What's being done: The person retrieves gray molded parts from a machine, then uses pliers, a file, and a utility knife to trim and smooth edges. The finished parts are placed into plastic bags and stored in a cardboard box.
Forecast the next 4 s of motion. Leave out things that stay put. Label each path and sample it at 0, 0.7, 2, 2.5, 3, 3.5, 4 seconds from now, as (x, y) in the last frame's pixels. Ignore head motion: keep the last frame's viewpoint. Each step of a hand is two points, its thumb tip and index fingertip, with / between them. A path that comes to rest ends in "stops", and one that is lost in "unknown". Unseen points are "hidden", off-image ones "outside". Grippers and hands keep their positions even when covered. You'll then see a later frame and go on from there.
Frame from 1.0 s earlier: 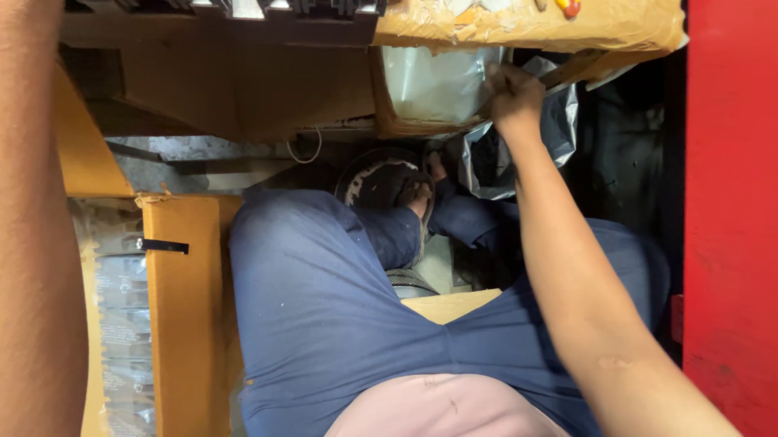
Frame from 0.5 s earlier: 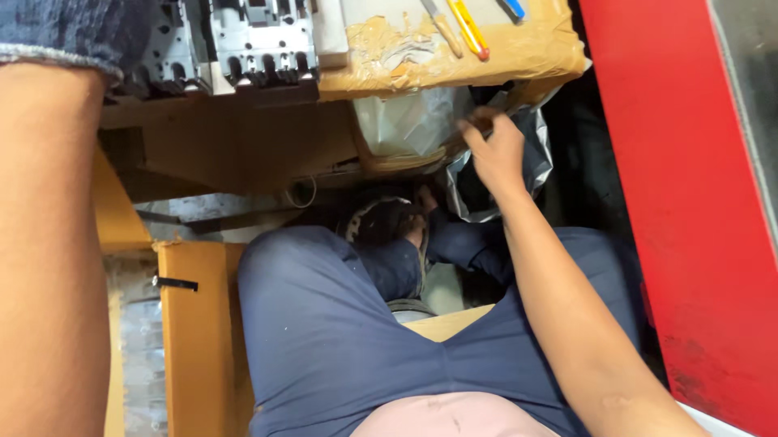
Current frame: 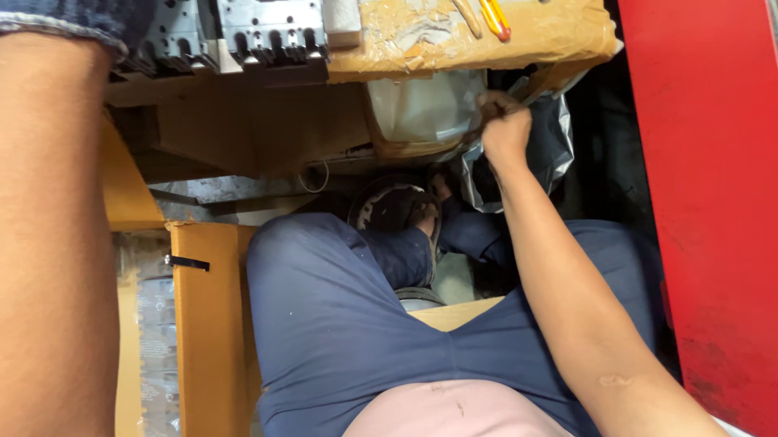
clear plastic bag: hidden (512, 256) (450, 301) (470, 290) (482, 272) (488, 275) (521, 256)
gray molded plastic part: hidden (286, 106) (439, 323) (446, 325) (444, 308) (465, 281) (474, 342)
right hand: (482, 105)/(479, 103) (565, 251)/(556, 239) (460, 321)/(451, 301) (471, 323)/(458, 319) (486, 274)/(473, 285) (502, 260)/(487, 263) (543, 255)/(523, 257)

